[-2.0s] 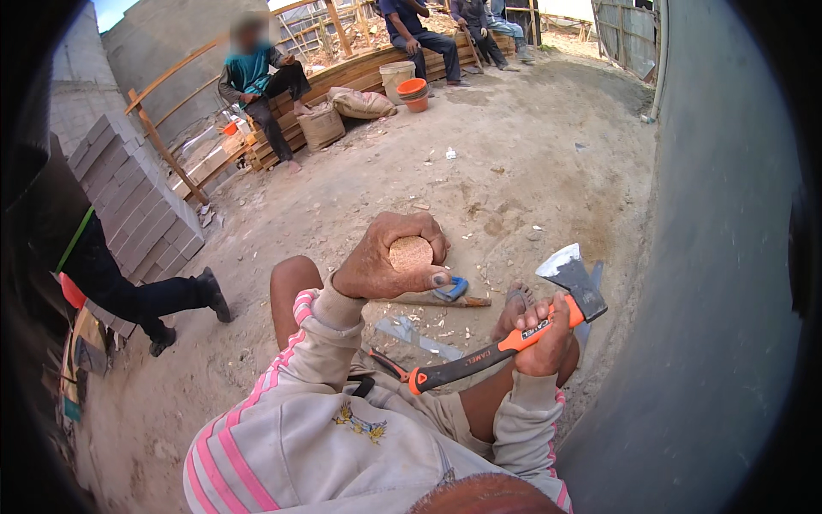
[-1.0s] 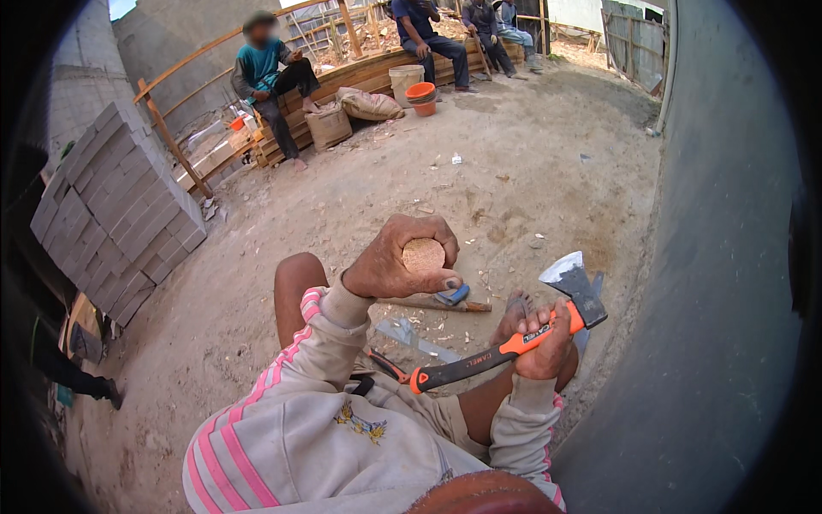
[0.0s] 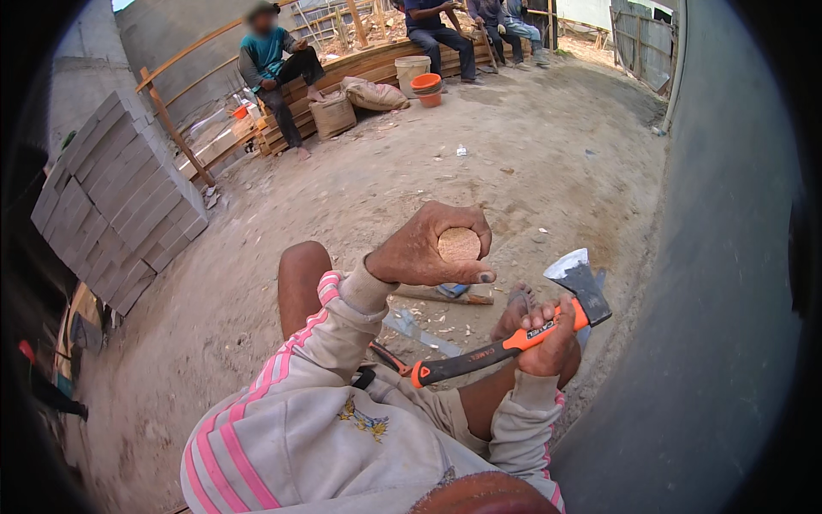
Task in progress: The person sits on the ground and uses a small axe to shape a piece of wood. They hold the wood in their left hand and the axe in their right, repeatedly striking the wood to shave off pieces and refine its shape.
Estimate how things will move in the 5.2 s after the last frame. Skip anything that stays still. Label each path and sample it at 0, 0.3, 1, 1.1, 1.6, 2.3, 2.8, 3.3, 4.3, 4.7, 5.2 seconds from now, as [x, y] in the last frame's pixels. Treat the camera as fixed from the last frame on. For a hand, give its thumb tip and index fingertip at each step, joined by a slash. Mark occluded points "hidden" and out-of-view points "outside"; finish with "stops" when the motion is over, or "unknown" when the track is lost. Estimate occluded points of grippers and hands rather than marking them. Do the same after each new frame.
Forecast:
small axe with orange and black handle: [529, 335] [535, 337] [511, 332] [512, 330] [493, 306] [455, 292] [473, 303] [467, 294] [375, 199] [364, 181] [359, 196]
wooden handle with metal hoe blade: [459, 245] [497, 266] [405, 177] [400, 170] [305, 144] [253, 157] [313, 137] [348, 147] [349, 183] [352, 190] [352, 201]
left hand: [491, 286]/[477, 260] [518, 305]/[506, 279] [453, 116]/[445, 121] [435, 105]/[431, 107] [268, 89]/[275, 99] [201, 131]/[212, 137] [234, 114]/[258, 111] [300, 139]/[325, 134] [353, 213]/[339, 180] [360, 222]/[340, 190] [364, 228]/[341, 197]
right hand: [572, 295]/[557, 313] [575, 297]/[563, 308] [536, 288]/[533, 292] [534, 289]/[530, 291] [521, 267]/[513, 269] [459, 257]/[466, 251] [487, 265]/[492, 265] [473, 265]/[479, 263] [358, 216]/[373, 186] [343, 211]/[353, 177] [349, 219]/[354, 189]

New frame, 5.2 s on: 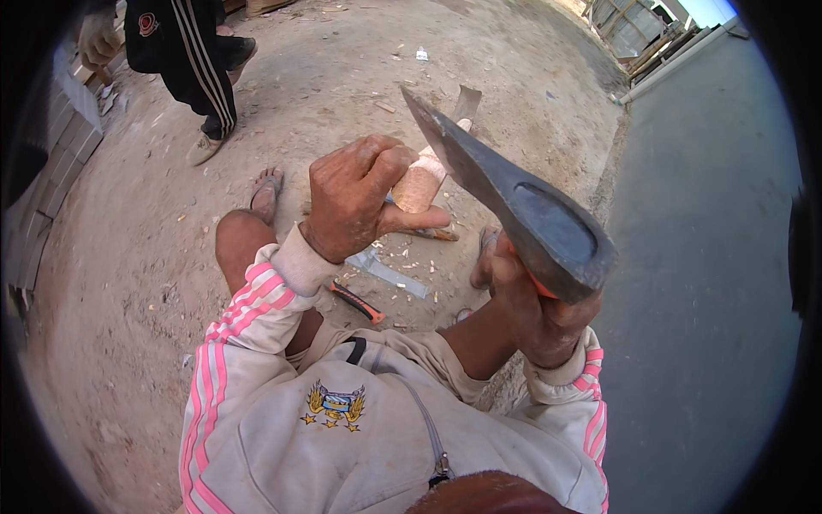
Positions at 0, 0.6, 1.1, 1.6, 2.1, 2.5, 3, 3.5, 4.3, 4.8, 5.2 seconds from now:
small axe with orange and black handle: [529, 231] [556, 234] [561, 229] [503, 217] [549, 223] [559, 238] [505, 225] [507, 218] [530, 214] [482, 202] [480, 201]
wooden handle with metal hoe blade: [426, 173] [434, 172] [439, 166] [425, 184] [435, 173] [438, 174] [436, 185] [435, 187] [433, 184] [408, 161] [437, 145]
left hand: [444, 220]/[409, 163] [447, 223]/[417, 170] [449, 220]/[418, 169] [445, 220]/[413, 167] [445, 224]/[413, 174] [448, 227]/[416, 177] [448, 231]/[417, 183] [450, 229]/[420, 182] [444, 231]/[414, 185] [422, 209]/[388, 159] [426, 213]/[392, 162]
right hand: [496, 257]/[516, 212] [495, 262]/[521, 221] [505, 246]/[522, 216] [476, 244]/[501, 210] [497, 256]/[518, 212] [502, 265]/[534, 223] [487, 254]/[497, 231] [480, 257]/[504, 221] [476, 250]/[503, 207] [458, 235]/[489, 199] [455, 242]/[488, 202]

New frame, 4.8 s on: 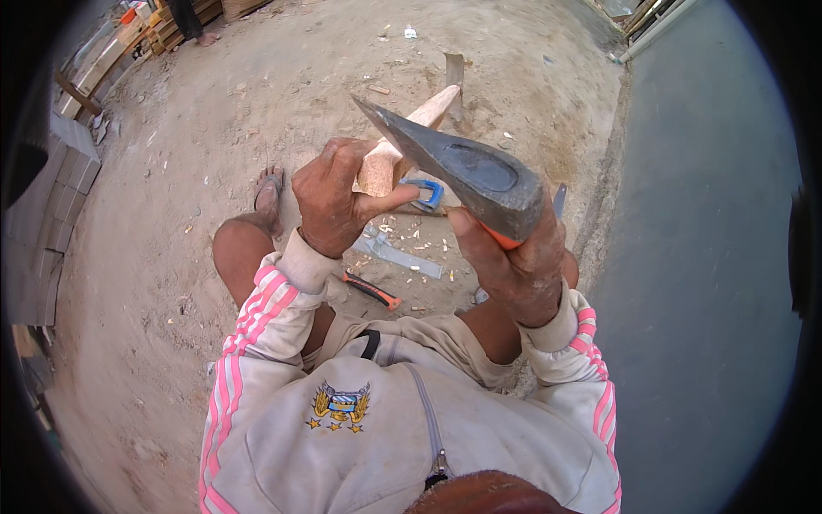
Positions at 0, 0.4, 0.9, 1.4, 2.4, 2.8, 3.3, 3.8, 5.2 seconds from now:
small axe with orange and black handle: [475, 182] [471, 182] [537, 217] [470, 180] [461, 135] [478, 163] [503, 180] [497, 178] [492, 164]
wooden handle with metal hoe blade: [396, 145] [424, 124] [410, 149] [427, 126] [391, 136] [400, 143] [410, 135] stops
left hand: [418, 194]/[374, 147] [422, 198]/[378, 149] [425, 200]/[379, 153] [422, 199]/[378, 149] [404, 174]/[374, 122] [410, 190]/[383, 132] [416, 189]/[388, 132] [419, 190]/[392, 134] [428, 184]/[398, 131]
right hand: [453, 221]/[482, 178] [449, 230]/[481, 183] [458, 227]/[490, 180] [454, 220]/[482, 175] [443, 176]/[467, 143] [457, 223]/[498, 167] [464, 219]/[496, 169] [470, 214]/[495, 173] [467, 205]/[494, 167]

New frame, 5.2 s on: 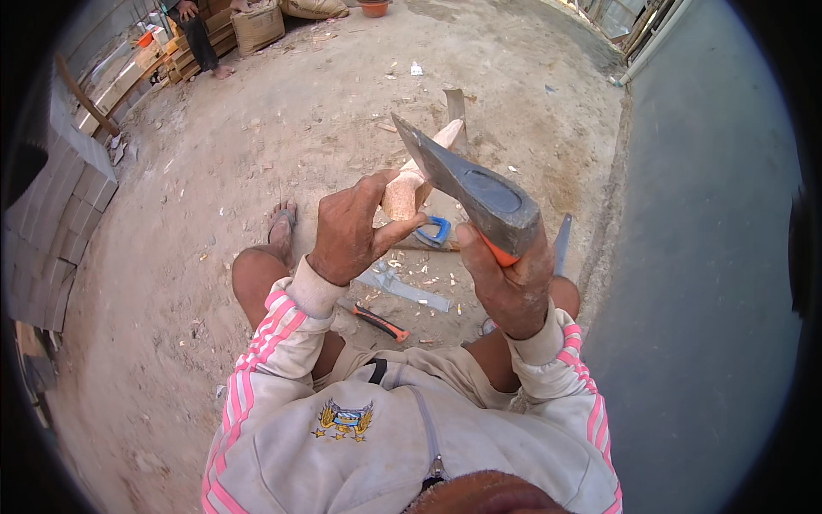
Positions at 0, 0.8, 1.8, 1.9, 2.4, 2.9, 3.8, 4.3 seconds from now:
small axe with orange and black handle: [482, 199] [507, 214] [474, 201] [470, 210] [448, 198] [467, 182] [445, 187] [524, 221]
wooden handle with metal hoe blade: [414, 175] [423, 173] [421, 199] [411, 198] [404, 203] [406, 195] [394, 190] [366, 152]
left hand: [427, 219]/[399, 171] [429, 226]/[404, 177] [425, 247]/[406, 196] [422, 236]/[399, 194] [415, 246]/[389, 202] [409, 250]/[383, 206] [380, 232]/[361, 206] [278, 196]/[268, 189]
right hand: [459, 237]/[484, 202] [467, 243]/[491, 210] [460, 248]/[480, 209] [455, 248]/[474, 211] [445, 245]/[464, 203] [438, 239]/[459, 197] [443, 222]/[457, 190] [546, 171]/[541, 177]

